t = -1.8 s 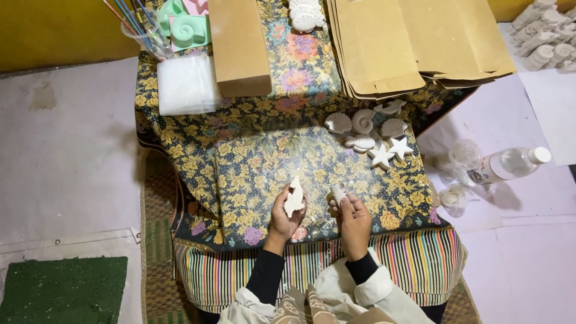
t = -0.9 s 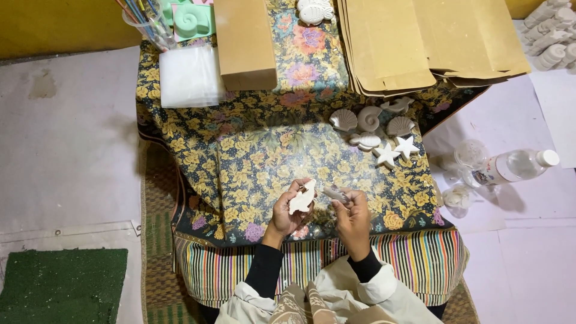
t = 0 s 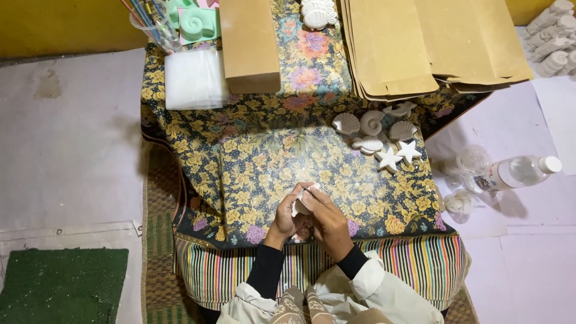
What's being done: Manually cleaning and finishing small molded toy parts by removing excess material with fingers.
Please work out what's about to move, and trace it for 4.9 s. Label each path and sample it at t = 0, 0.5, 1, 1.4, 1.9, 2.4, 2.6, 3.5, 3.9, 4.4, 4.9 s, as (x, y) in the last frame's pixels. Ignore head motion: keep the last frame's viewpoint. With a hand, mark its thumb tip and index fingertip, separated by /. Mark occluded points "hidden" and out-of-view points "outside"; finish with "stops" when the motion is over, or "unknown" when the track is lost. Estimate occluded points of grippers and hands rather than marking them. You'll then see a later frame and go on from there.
small folded sandpaper piece: (308, 196) hidden hidden hidden hidden (296, 215) (296, 214) (298, 212) hidden hidden hidden
right hand: (310, 207)/(301, 197) (311, 210)/(301, 202) (305, 218)/(294, 211) (312, 211)/(305, 197) (306, 221)/(298, 207) (304, 227)/(294, 216) (310, 224)/(300, 205) (308, 228)/(297, 212) (317, 212)/(306, 202) (310, 225)/(296, 219) (317, 211)/(310, 202)

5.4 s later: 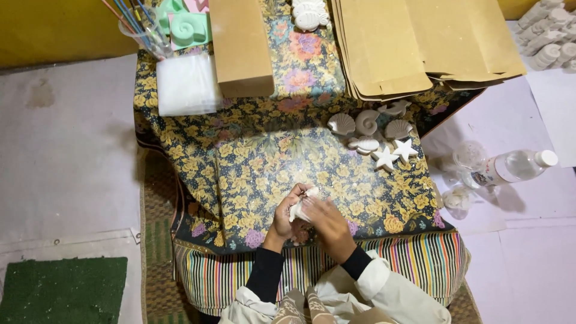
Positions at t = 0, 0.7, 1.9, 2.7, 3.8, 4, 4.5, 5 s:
right hand: (315, 216)/(301, 208) (323, 201)/(315, 189) (307, 221)/(299, 205) (296, 230)/(284, 223) (297, 240)/(289, 229) (303, 234)/(292, 223) (328, 212)/(320, 199) (306, 225)/(292, 216)

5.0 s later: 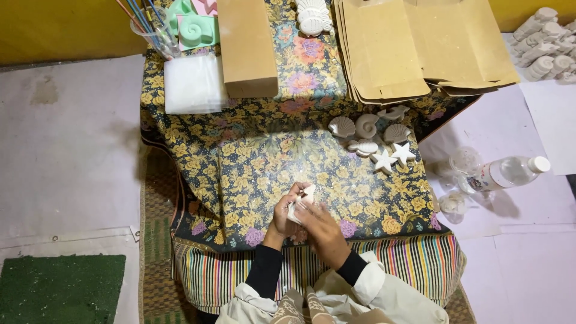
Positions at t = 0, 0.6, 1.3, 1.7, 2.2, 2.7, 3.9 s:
small folded sandpaper piece: hidden hidden hidden (297, 211) (310, 195) (308, 195) (314, 192)
right hand: (307, 222)/(294, 213) (306, 217)/(292, 210) (306, 223)/(292, 216) (304, 230)/(294, 222) (320, 203)/(309, 194) (319, 204)/(307, 194) (323, 201)/(311, 192)

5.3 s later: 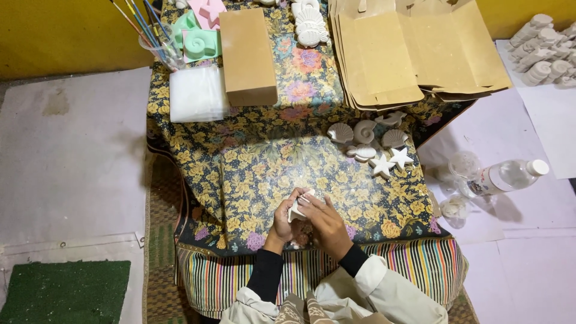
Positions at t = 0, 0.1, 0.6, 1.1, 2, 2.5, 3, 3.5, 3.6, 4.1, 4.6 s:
white plaster dolphin figure: (299, 206) (300, 205) (301, 204) (301, 207) (305, 201) (306, 197) (307, 195) (310, 199) stops
small folded sandpaper piece: (301, 206) (301, 207) (300, 211) (319, 210) (356, 207) (363, 195) (380, 199) stops
left hand: (292, 201)/(306, 191) (293, 202)/(307, 191) (295, 200)/(310, 189) (293, 202)/(306, 191) (295, 200)/(303, 187) (297, 201)/(304, 187) (307, 204)/(308, 188) (310, 207)/(308, 193) (312, 208)/(309, 192) (313, 207)/(307, 192) (317, 209)/(293, 189)
right hand: (309, 214)/(298, 209) (301, 225)/(289, 220) (305, 227)/(296, 221) (336, 193)/(328, 182) (358, 203)/(362, 189) (367, 203)/(370, 188) (340, 202)/(335, 187) (323, 199)/(326, 178) (311, 206)/(310, 186) (322, 196)/(321, 180) (323, 201)/(319, 189)

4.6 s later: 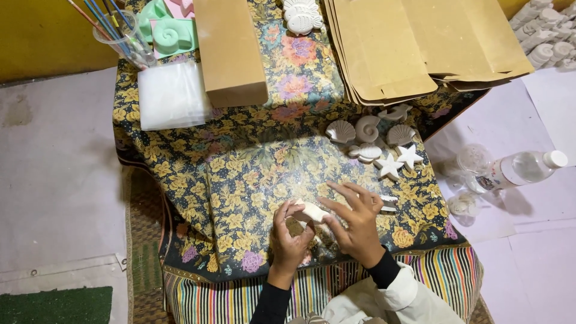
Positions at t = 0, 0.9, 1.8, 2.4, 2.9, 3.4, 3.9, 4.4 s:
white plaster dolphin figure: (311, 212) (315, 220) (311, 218) (303, 203) (304, 203) (310, 203) (305, 202) (303, 202)
left hand: (316, 222)/(288, 202) (322, 228)/(292, 206) (315, 228)/(284, 203) (310, 222)/(303, 201) (310, 220)/(303, 201) (297, 212)/(299, 202) (301, 214)/(303, 197) (294, 211)/(299, 198)
right hand: (323, 214)/(318, 201) (334, 216)/(312, 198) (325, 213)/(311, 210) (314, 229)/(299, 209) (312, 221)/(299, 203) (316, 222)/(326, 188) (317, 217)/(320, 187) (313, 224)/(312, 183)

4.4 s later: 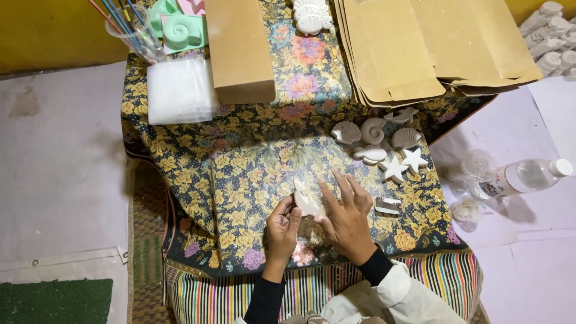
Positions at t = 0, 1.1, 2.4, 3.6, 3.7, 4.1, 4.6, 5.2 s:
white plaster dolphin figure: (306, 200) (299, 205) (299, 200) (293, 197) (295, 196) (292, 194) stops
left hand: (297, 208)/(302, 196) (290, 209)/(297, 191) (292, 208)/(290, 188) (289, 207)/(292, 191) (291, 206)/(292, 188) (288, 207)/(290, 188) (287, 207)/(289, 193) (287, 204)/(286, 194)
right hand: (316, 221)/(315, 181) (323, 209)/(332, 215) (323, 219)/(316, 206) (319, 218)/(325, 190) (314, 226)/(317, 195) (309, 231)/(305, 205) (324, 209)/(326, 188) (307, 221)/(300, 196)

